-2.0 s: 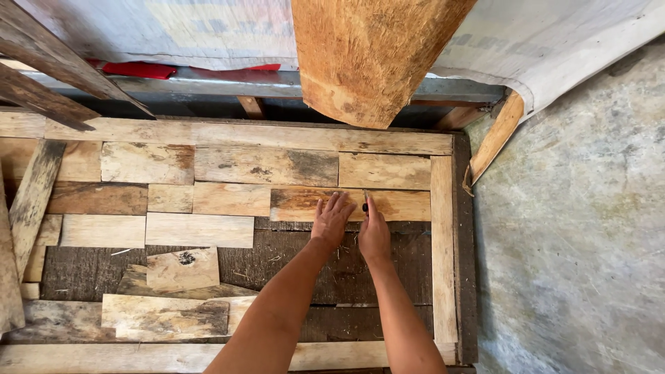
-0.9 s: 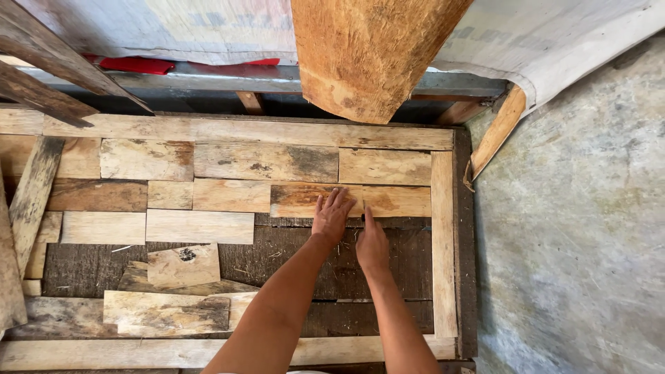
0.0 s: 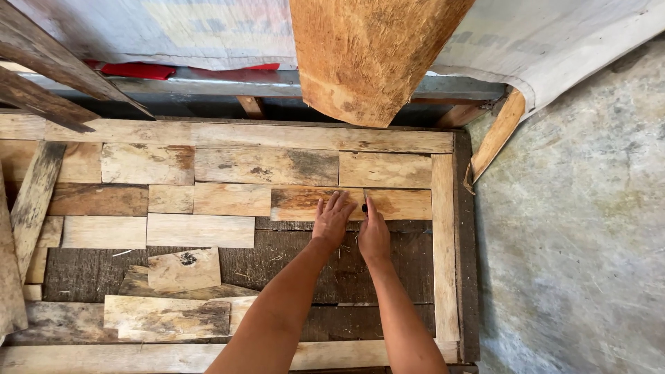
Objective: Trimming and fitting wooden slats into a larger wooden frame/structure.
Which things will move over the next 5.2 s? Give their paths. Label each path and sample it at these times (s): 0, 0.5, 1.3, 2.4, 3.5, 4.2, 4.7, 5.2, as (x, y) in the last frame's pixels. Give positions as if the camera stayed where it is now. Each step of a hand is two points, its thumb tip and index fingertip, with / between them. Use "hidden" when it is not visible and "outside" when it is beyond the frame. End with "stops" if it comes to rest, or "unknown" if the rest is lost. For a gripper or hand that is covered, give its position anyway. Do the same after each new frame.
red utility knife: (366, 207) (366, 207) (365, 208) (381, 206) (378, 202) (375, 198) stops
left hand: (342, 220)/(354, 202) (341, 221)/(354, 203) (339, 222)/(354, 202) (344, 230)/(348, 198) (343, 201)/(343, 188) (345, 191)/(338, 196) (356, 206)/(337, 201) (358, 205)/(343, 198)
right hand: (367, 219)/(371, 196) (365, 218)/(372, 196) (365, 221)/(370, 198) (377, 216)/(386, 207) (376, 212)/(384, 201) (372, 206)/(375, 198) stops

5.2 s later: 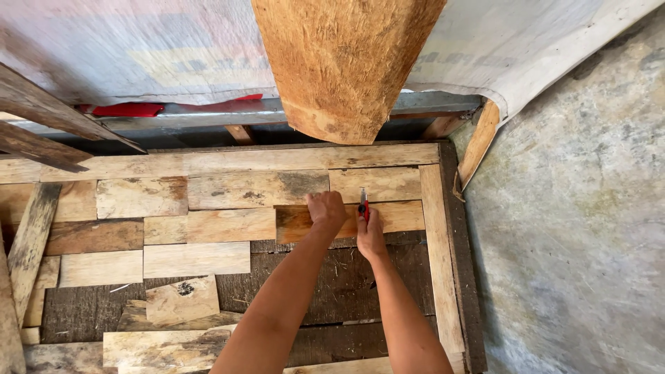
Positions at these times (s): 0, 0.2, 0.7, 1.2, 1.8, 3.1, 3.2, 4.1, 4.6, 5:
red utility knife: (365, 209) (367, 209) (377, 212) (388, 224) (391, 222) (386, 222) (385, 222) (365, 222) (362, 221) (360, 220)
orange slat with brown stain: (317, 223) (310, 223) (307, 235) stops
left hand: (349, 217)/(333, 212) (329, 209)/(328, 209) (339, 217)/(332, 225) (352, 236)/(348, 213) (358, 233)/(358, 211) (356, 230)/(356, 211) (356, 230)/(357, 211) (358, 229)/(355, 195) stops
right hand: (362, 215)/(362, 208) (365, 212)/(364, 207) (376, 216)/(375, 212) (382, 229)/(385, 225) (386, 228)/(389, 224) (383, 228)/(386, 222) (382, 228)/(385, 223) (365, 230)/(367, 219) (362, 229)/(364, 216) (359, 231)/(367, 217)

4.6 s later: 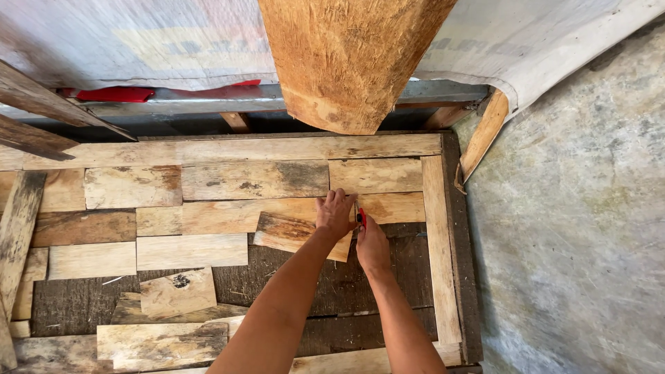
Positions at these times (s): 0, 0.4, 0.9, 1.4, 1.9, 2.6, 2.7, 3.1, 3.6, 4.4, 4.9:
red utility knife: (362, 219) (359, 218) (359, 227) (361, 236) (384, 241) (393, 227) (391, 228) (381, 235) (340, 244) (324, 237) (326, 240)
orange slat with brown stain: (302, 236) (302, 236) (302, 236) (302, 236) (302, 236) (302, 236) (302, 236) (301, 239) (302, 253) stops
left hand: (358, 227)/(354, 193) (357, 228)/(356, 194) (353, 227)/(356, 193) (355, 232)/(357, 194) (353, 232)/(356, 196) (347, 246)/(345, 210) (333, 268)/(340, 225) (324, 267)/(332, 231) (281, 251)/(269, 232) (272, 255)/(258, 231) (276, 258)/(261, 232)
right hand: (362, 227)/(364, 214) (358, 229)/(366, 215) (361, 238)/(366, 227) (362, 249)/(369, 235) (381, 245)/(383, 245) (390, 233)/(394, 227) (388, 234)/(392, 228) (377, 240)/(381, 233) (338, 250)/(342, 236) (326, 245)/(329, 230) (327, 250)/(330, 233)

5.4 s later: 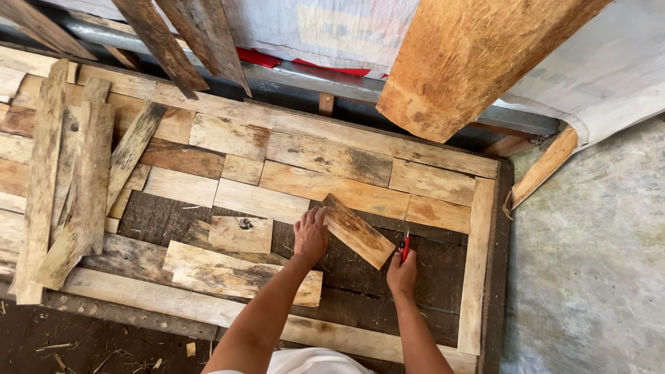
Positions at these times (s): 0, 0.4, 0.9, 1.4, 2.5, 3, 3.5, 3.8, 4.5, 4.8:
red utility knife: (405, 246) (409, 253) (401, 281) (365, 281) (359, 268) (398, 247) (398, 244) (398, 242) (404, 244) (407, 246)
orange slat with brown stain: (357, 231) (356, 241) (364, 241) (349, 250) (308, 236) (347, 229) (345, 230) (344, 228) (348, 229) (351, 228)
left hand: (325, 227)/(324, 206) (321, 229)/(315, 208) (323, 247)/(319, 239) (320, 276)/(318, 266) (321, 248)/(320, 254) (300, 245)/(300, 238) (292, 247)/(299, 228) (293, 249)/(301, 228) (290, 249)/(298, 227) (293, 235)/(299, 220)
right hand: (398, 251)/(402, 250) (398, 257)/(400, 254) (408, 266)/(401, 270) (350, 272)/(356, 274) (344, 264)/(350, 263) (384, 248)/(388, 245) (385, 246)/(389, 243) (385, 243)/(391, 241) (392, 247)/(396, 242) (394, 247)/(398, 243)

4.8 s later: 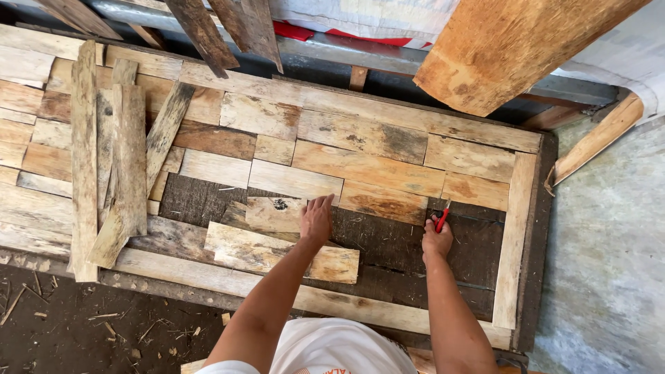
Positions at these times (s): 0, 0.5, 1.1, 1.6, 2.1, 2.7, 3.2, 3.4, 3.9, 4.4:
red utility knife: (442, 219) (442, 220) (411, 231) (377, 236) (388, 234) (396, 264) (443, 267) (452, 262) (432, 250) (387, 234)
pale slat with one dark end: (259, 248) (259, 248) (259, 248) (260, 240) (269, 249) (352, 227) (387, 227) (392, 230) (370, 232) (309, 248)
left hand: (327, 209)/(331, 194) (330, 206)/(335, 197) (310, 227)/(308, 218) (294, 273)/(295, 231) (301, 268)/(298, 228) (331, 199)/(330, 199) (355, 222)/(349, 221) (354, 222)/(351, 222) (330, 226)/(328, 223) (265, 239)/(266, 239)
right hand: (428, 220)/(432, 216) (428, 222)/(432, 217) (399, 230)/(397, 239) (364, 242)/(365, 242) (373, 236)/(376, 237) (404, 250)/(390, 256) (433, 257)/(435, 258) (438, 254)/(439, 254) (420, 245)/(422, 246) (374, 236)/(373, 241)

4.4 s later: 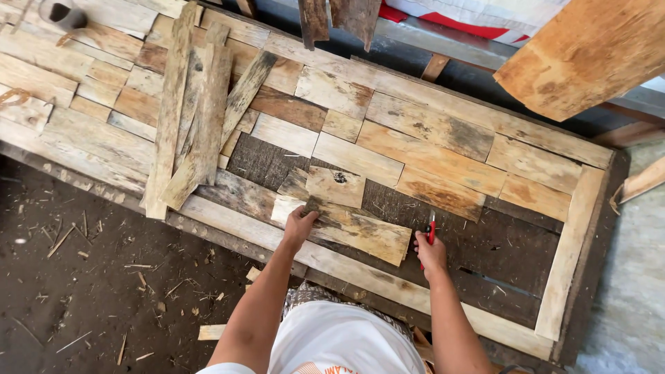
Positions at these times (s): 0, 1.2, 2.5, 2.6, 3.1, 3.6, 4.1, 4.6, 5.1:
red utility knife: (431, 232) (446, 230) (399, 213) (380, 205) (340, 188) (342, 195) (372, 189) (365, 193) (378, 202)
pale slat with one dark end: (356, 229) (341, 226) (342, 232) (342, 230) (345, 229) (345, 237) (318, 242) (321, 242) (317, 235)
long pale mottled slat: (332, 228) (362, 209) (336, 208) (336, 207) (341, 201) (332, 205) (319, 214) (322, 212) (323, 210)
short slat with black knot: (336, 186) (336, 186) (336, 186) (336, 186) (355, 183) (323, 176) (326, 172) (314, 173) (331, 178)
dark weathered tapered slat: (301, 190) (301, 190) (301, 190) (301, 190) (301, 190) (317, 179) (314, 185) (315, 177) (315, 169)
left hand: (317, 212)/(317, 213) (294, 175)/(284, 173) (319, 210)/(313, 217) (319, 210)/(313, 218) (316, 203)/(307, 211) (317, 205)/(309, 207) (300, 201)/(301, 203) (302, 197)/(303, 200) (307, 192)/(312, 194)
right hand: (418, 232)/(416, 237) (435, 225)/(434, 224) (395, 215)/(402, 208) (378, 210)/(381, 202) (346, 195)/(342, 176) (339, 198)/(336, 192) (360, 187)/(366, 187) (353, 191)/(357, 190) (367, 199)/(368, 199)

